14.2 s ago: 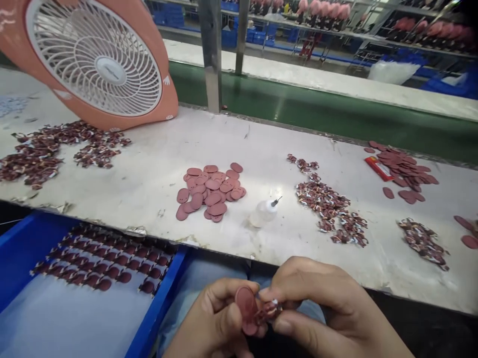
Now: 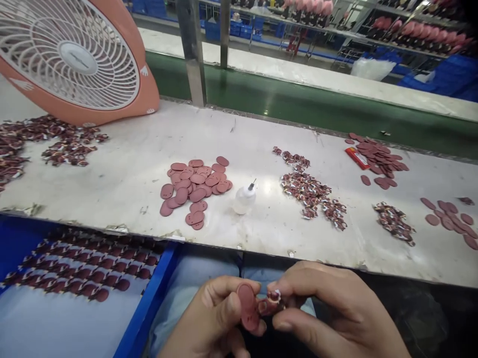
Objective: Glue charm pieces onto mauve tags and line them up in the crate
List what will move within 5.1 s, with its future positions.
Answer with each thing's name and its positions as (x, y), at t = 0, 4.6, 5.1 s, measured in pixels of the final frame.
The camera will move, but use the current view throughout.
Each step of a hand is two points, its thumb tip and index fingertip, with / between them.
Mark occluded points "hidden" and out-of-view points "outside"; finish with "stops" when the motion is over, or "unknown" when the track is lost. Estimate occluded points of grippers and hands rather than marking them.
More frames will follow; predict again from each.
mauve oval tag: (248, 306) (141, 303) (155, 285)
small maroon charm piece: (270, 302) (149, 321) (149, 307)
left hand: (244, 291)/(260, 291) (119, 310)/(165, 284) unknown

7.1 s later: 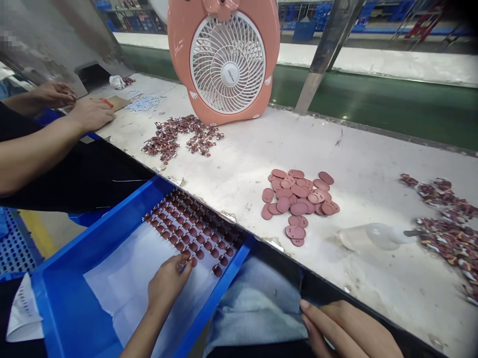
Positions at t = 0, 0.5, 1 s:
small maroon charm piece: (183, 266) (190, 258) hidden
left hand: (191, 261)/(188, 261) (198, 253)/(194, 252) (205, 247)/(204, 242)

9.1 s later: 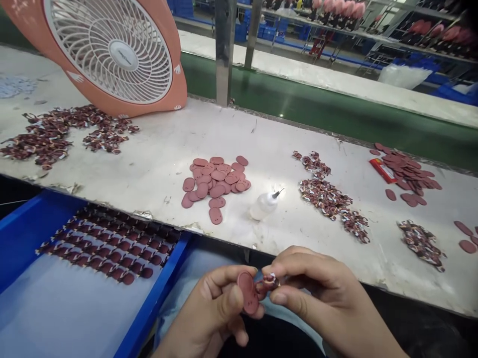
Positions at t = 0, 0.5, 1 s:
small maroon charm piece: (267, 284) (260, 290) (255, 284)
left hand: (248, 284)/(257, 279) (249, 282)/(257, 283) (245, 274)/(253, 274)
right hand: (269, 294)/(265, 283) (265, 296)/(259, 291) (262, 292)/(257, 291)

